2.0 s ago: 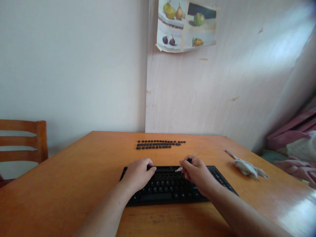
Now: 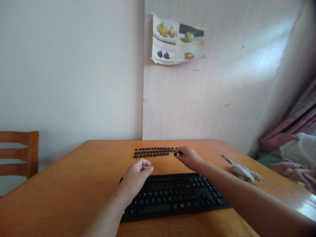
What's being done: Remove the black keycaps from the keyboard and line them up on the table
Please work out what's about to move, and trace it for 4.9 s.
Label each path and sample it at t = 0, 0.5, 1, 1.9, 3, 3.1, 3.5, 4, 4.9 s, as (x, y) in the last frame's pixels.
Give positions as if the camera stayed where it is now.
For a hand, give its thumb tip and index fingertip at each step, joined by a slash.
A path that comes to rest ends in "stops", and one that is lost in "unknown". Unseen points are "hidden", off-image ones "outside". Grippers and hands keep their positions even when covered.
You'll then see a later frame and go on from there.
right hand: (178, 156)/(176, 154) (175, 154)/(174, 154) (173, 154)/(171, 154) (185, 145)/(188, 152) (175, 150)/(178, 152) (175, 150)/(178, 152) (178, 153)/(178, 153) (177, 152)/(176, 150) (204, 140)/(196, 147)

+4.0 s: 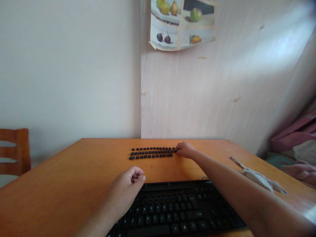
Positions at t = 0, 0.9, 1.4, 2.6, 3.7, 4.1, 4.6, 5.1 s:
wire keycap puller with black handle: hidden (208, 156) (196, 168) (189, 182) (188, 178) (193, 175) (194, 177) (184, 188)
small black keycap: hidden hidden hidden hidden hidden (180, 187) (175, 185) (172, 182)
left hand: (146, 176)/(145, 178) (145, 169)/(143, 168) (151, 162)/(149, 163) (161, 182)/(157, 183) (165, 189)/(163, 185) (177, 187)/(174, 177) (174, 188)/(173, 177) (172, 186)/(170, 173)
right hand: (179, 153)/(177, 150) (213, 142)/(202, 150) (191, 166)/(188, 168) (182, 181)/(187, 190) (181, 181)/(185, 191) (182, 174)/(185, 182) (185, 175)/(180, 167) (177, 188)/(173, 182)

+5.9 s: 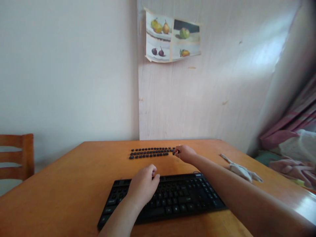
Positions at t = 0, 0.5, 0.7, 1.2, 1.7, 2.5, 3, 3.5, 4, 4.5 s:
left hand: (157, 176)/(156, 175) (157, 177)/(157, 176) (158, 177)/(157, 177) (157, 178)/(157, 178) (158, 179)/(158, 177) (160, 178)/(158, 178) (161, 179)/(159, 179) (161, 181)/(159, 180) (173, 180)/(174, 175) (168, 179)/(168, 171)
right hand: (177, 155)/(176, 153) (174, 154)/(172, 153) (174, 155)/(172, 154) (173, 155)/(172, 154) (175, 148)/(175, 153) (176, 176)/(181, 182) (177, 179)/(181, 184) (181, 173)/(186, 179) (174, 169)/(179, 177) (175, 166)/(171, 167)

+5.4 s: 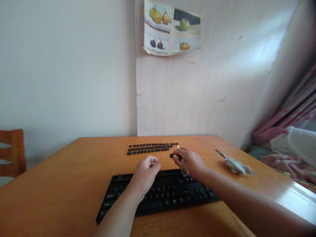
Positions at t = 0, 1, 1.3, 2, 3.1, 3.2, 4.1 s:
wire keycap puller with black handle: (180, 158) hidden hidden (193, 140) (195, 166) (195, 166) (191, 170)
small black keycap: (171, 156) (171, 149) stops
right hand: (175, 159)/(173, 156) (174, 150)/(172, 148) (174, 149)/(172, 148) (187, 142)/(184, 144) (186, 159)/(190, 172) (185, 160)/(190, 173) (181, 166)/(188, 178)

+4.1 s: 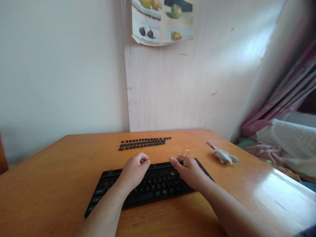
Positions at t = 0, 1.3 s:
right hand: (171, 159)/(179, 170) (169, 165)/(176, 174)

